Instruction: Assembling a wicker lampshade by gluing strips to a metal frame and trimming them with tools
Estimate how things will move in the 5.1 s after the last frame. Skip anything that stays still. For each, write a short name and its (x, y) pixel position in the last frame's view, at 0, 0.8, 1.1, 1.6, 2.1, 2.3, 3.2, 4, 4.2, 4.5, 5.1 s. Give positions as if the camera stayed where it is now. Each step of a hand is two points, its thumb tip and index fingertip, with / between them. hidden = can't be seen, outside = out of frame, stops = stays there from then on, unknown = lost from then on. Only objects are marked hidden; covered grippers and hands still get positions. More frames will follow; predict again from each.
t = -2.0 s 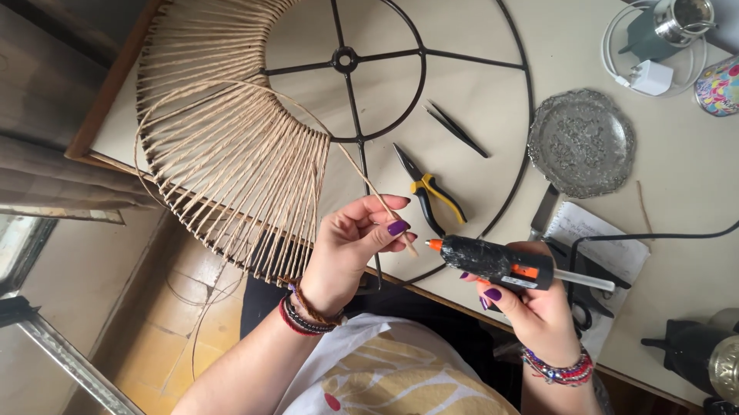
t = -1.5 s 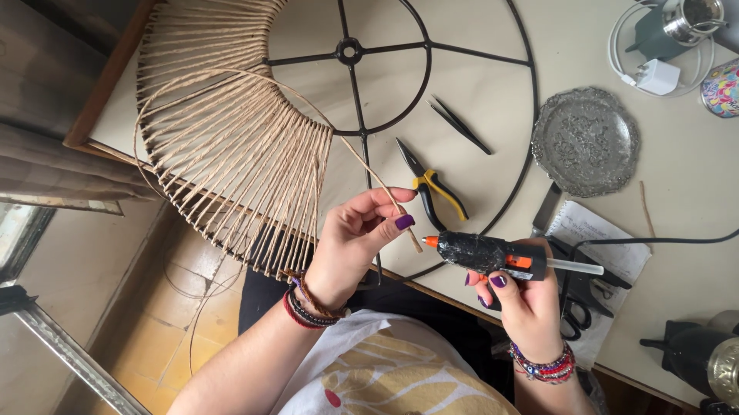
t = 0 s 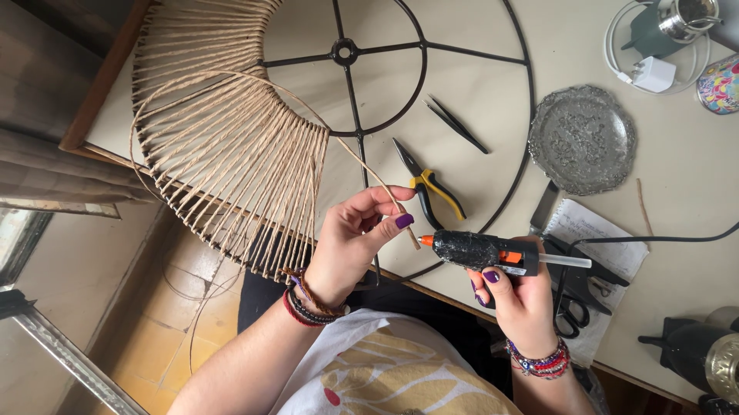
black hot glue gun: (485, 252) (495, 239) (488, 239) (495, 242) (480, 254) (479, 251) (481, 251) (480, 239) (469, 243) (445, 232) (429, 234)
long tan wicker cord: (369, 172) (370, 175) (369, 174) (372, 171) (371, 172) (370, 171) (372, 171) (367, 176) (370, 173) (384, 161) (380, 163)
left hand: (407, 219)/(402, 219) (403, 222)/(396, 217) (407, 223)/(408, 205) (409, 215)/(412, 196) (406, 216)/(410, 203) (406, 216)/(403, 214) (407, 215)/(409, 207) (389, 231)/(411, 225) (410, 242)/(420, 217) (439, 249)/(429, 219) (424, 238)/(427, 231)
right hand: (490, 266)/(500, 262) (498, 263)/(519, 232) (491, 263)/(512, 230) (487, 268)/(484, 225) (480, 273)/(494, 258) (479, 265)/(495, 258) (477, 265)/(494, 255) (500, 269)/(505, 227) (466, 271)/(494, 238) (448, 257)/(472, 226) (530, 278)/(489, 238)

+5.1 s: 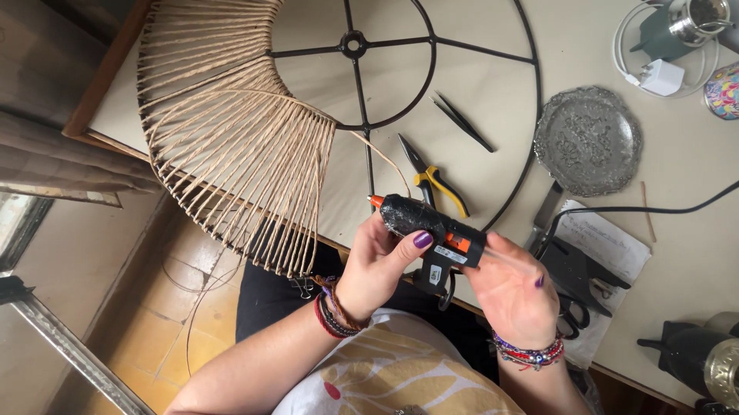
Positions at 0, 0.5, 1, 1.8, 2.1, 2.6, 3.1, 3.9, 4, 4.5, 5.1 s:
black hot glue gun: (433, 231) (431, 248) (421, 245) (428, 230) (438, 216) (619, 158) (601, 173) stops
long tan wicker cord: (386, 158) (384, 167) (384, 165) (382, 163) (380, 160) (381, 174) (364, 184) (365, 191) (364, 189) (375, 192) (377, 200)
short piece of tan paper cord: hidden hidden hidden hidden hidden (518, 254) (518, 254) (509, 244) (510, 242) (489, 274) (450, 310)
left hand: (428, 235)/(431, 228) (431, 265)/(430, 233) (436, 268)/(428, 234) (422, 231)/(424, 225) (423, 221)/(422, 219) (415, 235)/(424, 212) (386, 259)/(410, 232) (414, 295)/(426, 258) (414, 296)/(422, 251) (411, 286)/(416, 280) (431, 303)/(436, 297)
right hand: (534, 277)/(493, 236) (489, 260)/(477, 248) (434, 225)/(430, 231) (452, 278)/(494, 242) (445, 271)/(480, 259) (603, 204)/(625, 207) (525, 257)/(522, 256) (494, 250)/(506, 251) (502, 248)/(505, 247) (495, 270)/(492, 268) (454, 299)/(448, 305)

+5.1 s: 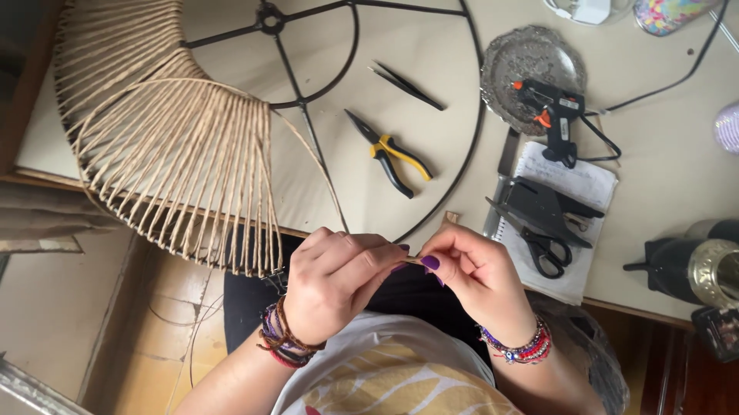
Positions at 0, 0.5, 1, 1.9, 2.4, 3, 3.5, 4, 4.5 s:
long tan wicker cord: (319, 164) (299, 177) (296, 183) (294, 179) (303, 178) (305, 175) (313, 173) stops
short piece of tan paper cord: (416, 261) (373, 305) (356, 315) (360, 276) (367, 268) (371, 271) (374, 275) (386, 269) (383, 259)
left hand: (396, 259)/(400, 252) (359, 314)/(366, 297) (346, 300)/(355, 338) (350, 288)/(359, 274) (355, 270)/(360, 276) (378, 277)/(372, 274) (376, 272)/(375, 272) (383, 271)/(388, 265) (384, 272)/(379, 272)
right hand: (426, 255)/(422, 264) (399, 288)/(401, 288) (386, 314)/(383, 291) (386, 264)/(383, 261) (385, 256)/(379, 261) (386, 263)/(393, 269) (392, 258)/(385, 265) (396, 264)/(403, 263) (397, 258)/(393, 255)

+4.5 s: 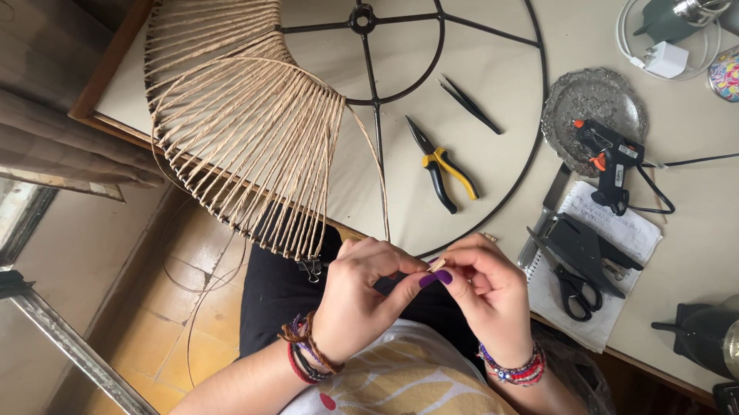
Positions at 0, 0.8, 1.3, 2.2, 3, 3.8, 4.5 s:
short piece of tan paper cord: (436, 265) (440, 271) (437, 284) (430, 262) (427, 259) (435, 257) (450, 284)
left hand: (432, 278)/(425, 277) (440, 290)/(420, 284) (429, 284)/(430, 291) (428, 271)/(418, 273) (426, 275)/(409, 258) (438, 273)/(424, 261) (449, 286)/(453, 310)
right hand: (443, 268)/(438, 264) (447, 269)/(441, 275) (450, 274)/(442, 281) (441, 262)/(438, 265) (448, 263)/(442, 261) (446, 257)/(446, 260) (459, 261)/(456, 267)

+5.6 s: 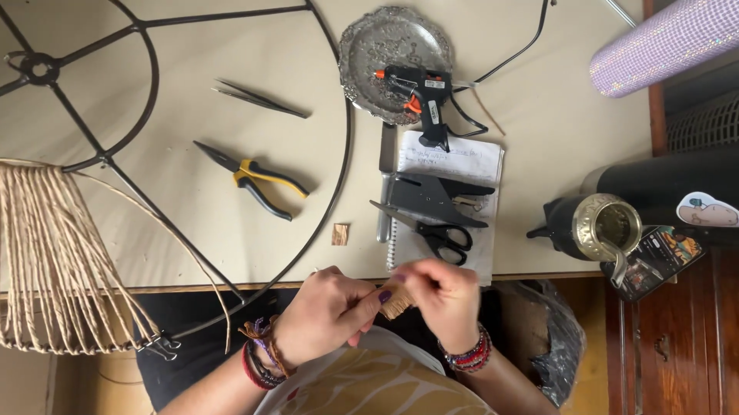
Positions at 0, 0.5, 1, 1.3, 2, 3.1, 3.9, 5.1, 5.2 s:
black-handled scissors: (431, 233) (429, 234) (392, 259) (332, 249) (228, 270) (239, 314) (241, 306) (267, 247) (273, 248)
short piece of tan paper cord: (396, 300) (382, 253) (328, 265) (256, 267) (141, 321) (119, 329) (153, 318) (221, 287) (197, 292)
left hand: (386, 295)/(364, 330) (367, 251)/(376, 254) (310, 266)/(330, 256) (255, 281)/(249, 253) (115, 359)/(90, 330) (140, 347)/(106, 322) (169, 338)/(140, 310) (139, 335)/(141, 331) (171, 338)/(172, 327)
right hand: (401, 268)/(397, 272) (454, 250)/(452, 235) (397, 282)/(390, 243) (318, 296)/(314, 259) (196, 321)/(200, 283) (232, 368)/(229, 337) (221, 351)/(235, 327) (231, 290)/(243, 263) (235, 286)/(244, 259)

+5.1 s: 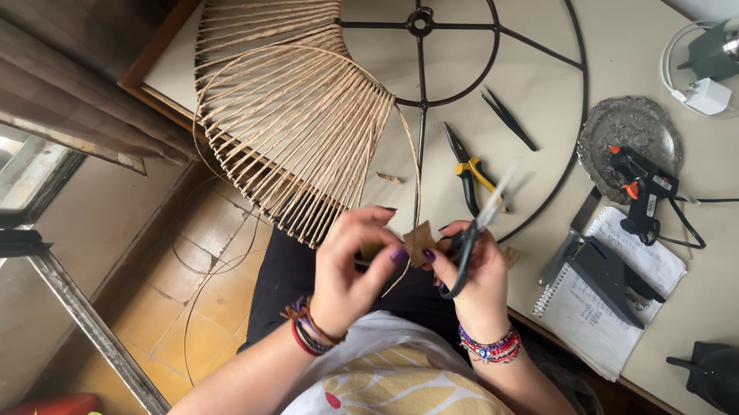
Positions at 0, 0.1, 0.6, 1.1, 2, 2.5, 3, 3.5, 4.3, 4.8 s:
black-handled scissors: (473, 234) (479, 238) (477, 242) (428, 267) (426, 264) (421, 259) (455, 280) (476, 296) (470, 300) (468, 298)
short piece of tan paper cord: (419, 243) (424, 239) (424, 233) (420, 225) (417, 230) (409, 233) (402, 249) (430, 274) (436, 274) (436, 271)
left hand: (398, 246)/(398, 244) (415, 263)/(423, 255) (418, 249)/(423, 225) (415, 245)/(415, 217) (416, 247)/(419, 221) (408, 246)/(413, 221) (386, 262)/(411, 227) (416, 283)/(443, 265) (409, 289)/(451, 263) (409, 287)/(452, 262)
right hand: (428, 251)/(446, 235) (433, 249)/(450, 233) (430, 260)/(446, 240) (409, 301)/(411, 280) (401, 290)/(406, 280) (396, 281)/(401, 277) (450, 322)/(450, 300) (487, 345)/(474, 310) (480, 346)/(473, 311) (480, 338)/(475, 302)

